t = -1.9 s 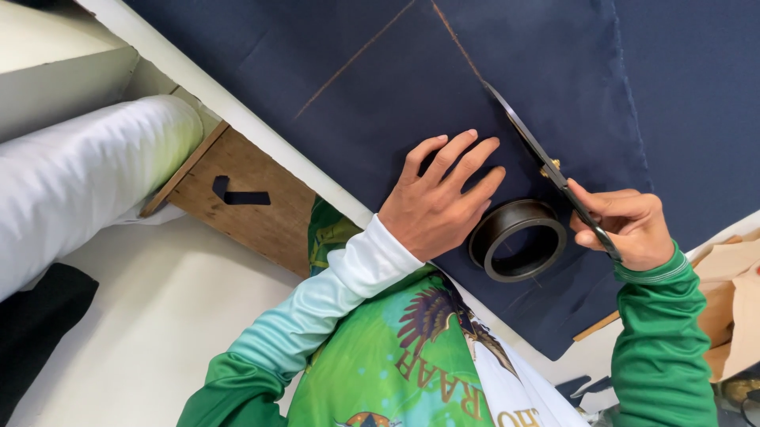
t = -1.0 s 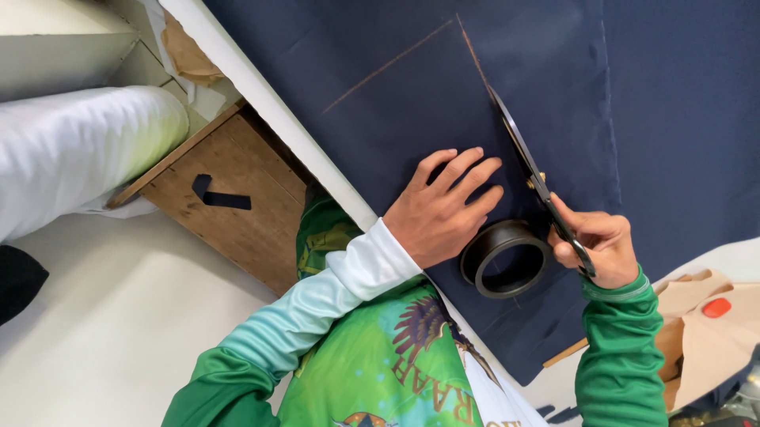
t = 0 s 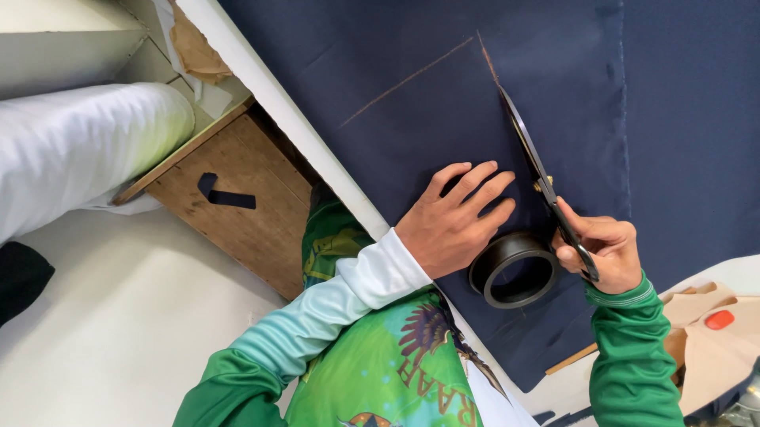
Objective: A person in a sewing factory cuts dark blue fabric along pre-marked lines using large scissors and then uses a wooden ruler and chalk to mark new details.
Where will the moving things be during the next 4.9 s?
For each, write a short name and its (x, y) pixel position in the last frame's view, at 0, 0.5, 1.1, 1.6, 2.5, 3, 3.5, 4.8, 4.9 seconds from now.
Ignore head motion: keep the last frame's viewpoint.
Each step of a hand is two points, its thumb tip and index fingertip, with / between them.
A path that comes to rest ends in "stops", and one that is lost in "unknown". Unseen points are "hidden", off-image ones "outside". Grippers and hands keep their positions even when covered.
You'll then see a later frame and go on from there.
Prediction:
large black-handled scissors: (546, 187) (546, 186) (541, 176) (538, 166) (534, 156) (536, 155) (535, 151) (543, 154) (555, 166)
right hand: (558, 252)/(560, 200) (559, 253)/(560, 199) (553, 243)/(556, 189) (557, 241)/(556, 183) (549, 231)/(550, 174) (546, 230)/(550, 173) (551, 229)/(550, 171) (563, 230)/(563, 168) (575, 245)/(574, 182)

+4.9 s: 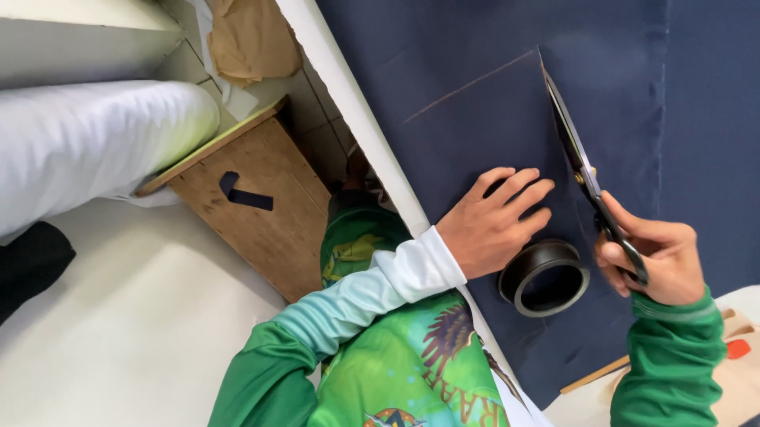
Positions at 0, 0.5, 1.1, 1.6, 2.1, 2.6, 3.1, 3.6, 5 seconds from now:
large black-handled scissors: (587, 177) (630, 347) outside (579, 394) (574, 356) (515, 354) (342, 273) (296, 210) (319, 149)
left hand: (531, 217)/(539, 216) (526, 255)/(547, 266) (420, 241)/(422, 243) (417, 99)/(426, 91) (451, 41)/(502, 46) (455, 40)/(502, 57) (436, 60)/(493, 36) (418, 67)/(471, 34) (418, 64)/(460, 34)
right hand: (604, 252)/(604, 193) (597, 408)/(630, 371) outside/(600, 421) outside/(553, 390) (519, 414)/(552, 368) (458, 390)/(507, 367) (294, 350)/(340, 291) (217, 276)/(280, 241) (227, 180)/(299, 175)

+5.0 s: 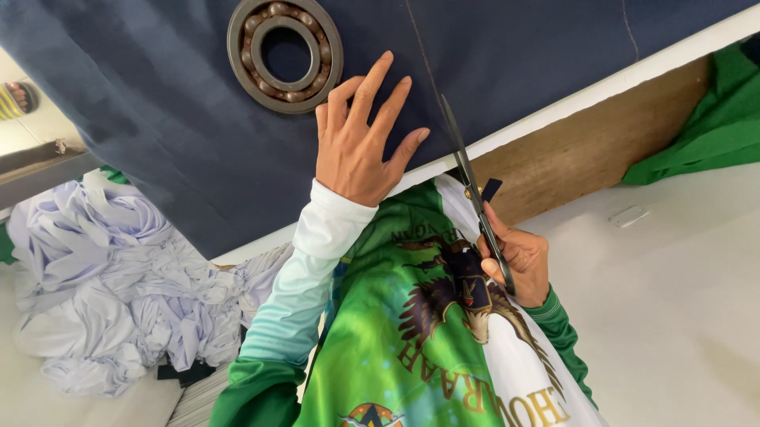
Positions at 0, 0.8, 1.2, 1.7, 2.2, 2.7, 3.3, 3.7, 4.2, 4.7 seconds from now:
large black-handled scissors: (473, 191) (477, 197) (479, 198) (477, 189) (474, 186) (473, 173) (474, 170) (472, 158) (473, 158) (472, 141)
right hand: (482, 263)/(489, 210) (483, 266)/(495, 214) (483, 267)/(497, 217) (484, 256)/(492, 206) (479, 254)/(493, 203) (484, 244)/(488, 191) (482, 242)/(492, 188) (482, 228)/(485, 177) (479, 230)/(489, 176) (481, 216)/(489, 162)

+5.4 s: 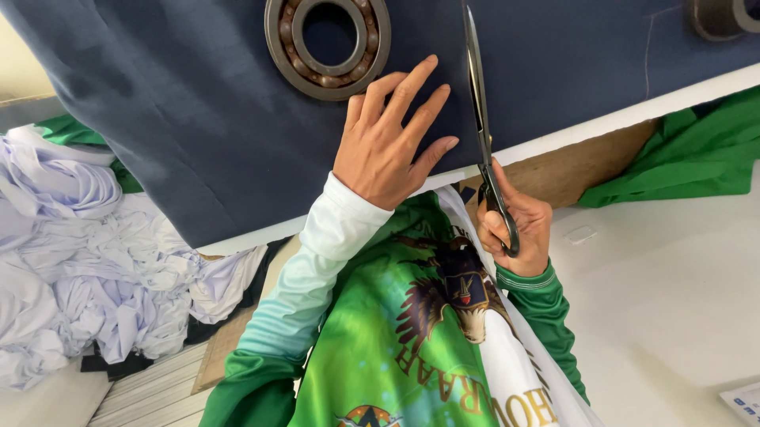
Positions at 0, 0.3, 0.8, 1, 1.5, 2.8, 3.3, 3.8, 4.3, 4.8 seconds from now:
large black-handled scissors: (484, 142) (482, 136) (484, 124) (483, 124) (485, 122) (742, 133) outside outside outside outside
dark metal ring weight: (731, 14) (731, 14) (731, 14) (731, 14) (731, 14) (731, 14) (731, 14) (731, 14) (731, 14) outside
steel ball bearing weight: (328, 34) (328, 34) (328, 34) (328, 34) (328, 34) (328, 34) (340, 27) (331, 2) outside outside
large dark blue fabric sheet: (208, 71) (208, 71) (208, 71) (208, 71) (208, 71) (208, 71) outside outside outside outside
left hand: (459, 137)/(444, 92) (460, 134)/(445, 90) (459, 133)/(445, 92) (459, 133)/(445, 91) (457, 131)/(447, 90) (431, 75)/(347, 12) (418, 32)/outside (413, 17)/outside outside outside
right hand: (486, 215)/(494, 165) (479, 212)/(493, 160) (487, 199)/(496, 149) (485, 202)/(495, 147) (489, 199)/(496, 145) (699, 212)/(746, 159) outside outside outside outside

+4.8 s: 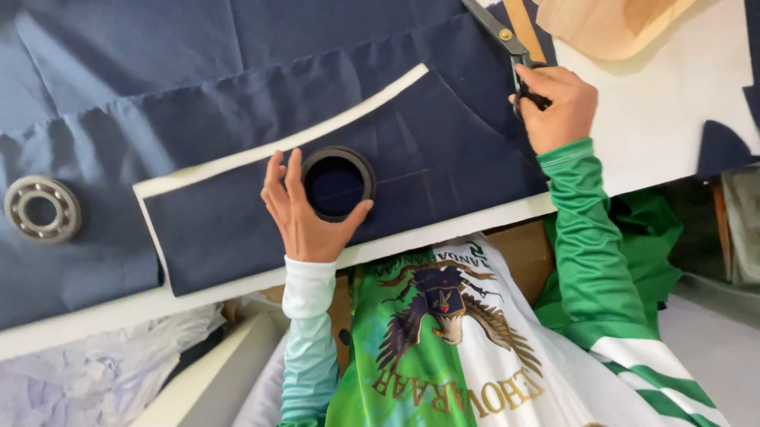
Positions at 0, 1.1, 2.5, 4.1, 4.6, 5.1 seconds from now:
dark metal ring weight: (336, 184) (310, 69) (303, 87) stops
dark blue fabric panel with chalk marks: (374, 178) (374, 178) (356, 177) (364, 188) (361, 189) (325, 236)
left hand: (366, 200)/(296, 153) (352, 91)/(291, 27) (189, 262)/(152, 273) (204, 281)/(184, 289) (199, 292)/(185, 283) (165, 340)/(171, 334)
right hand: (520, 95)/(519, 66) (449, 179)/(452, 156) (535, 181)/(570, 169) unknown

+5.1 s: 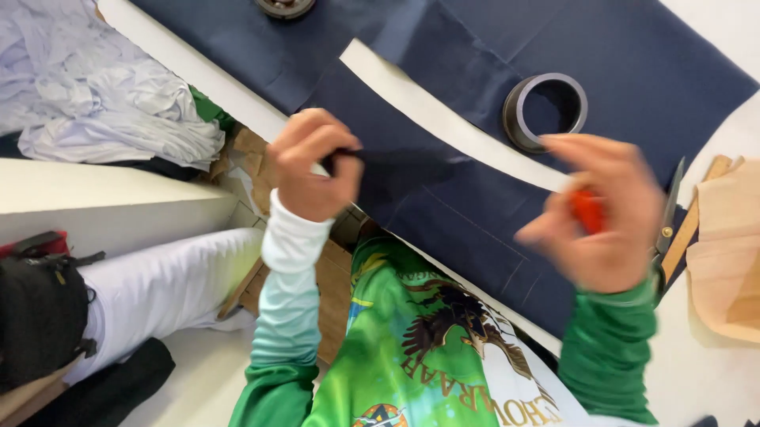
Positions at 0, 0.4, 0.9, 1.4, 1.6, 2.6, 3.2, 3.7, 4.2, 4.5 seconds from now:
dark blue fabric panel with chalk marks: (457, 208) (503, 288) (493, 210) (484, 136) (456, 127) (425, 126) (421, 125) (513, 159) (620, 237) (627, 228)
red tailor's chalk: (585, 210) (618, 238) hidden hidden hidden (501, 220) (542, 223) (628, 288) (697, 280) (741, 274)
left hand: (343, 153)/(357, 155) (507, 229)/(503, 236) unknown
right hand: (569, 219)/(577, 148) (538, 248)/(553, 192) unknown

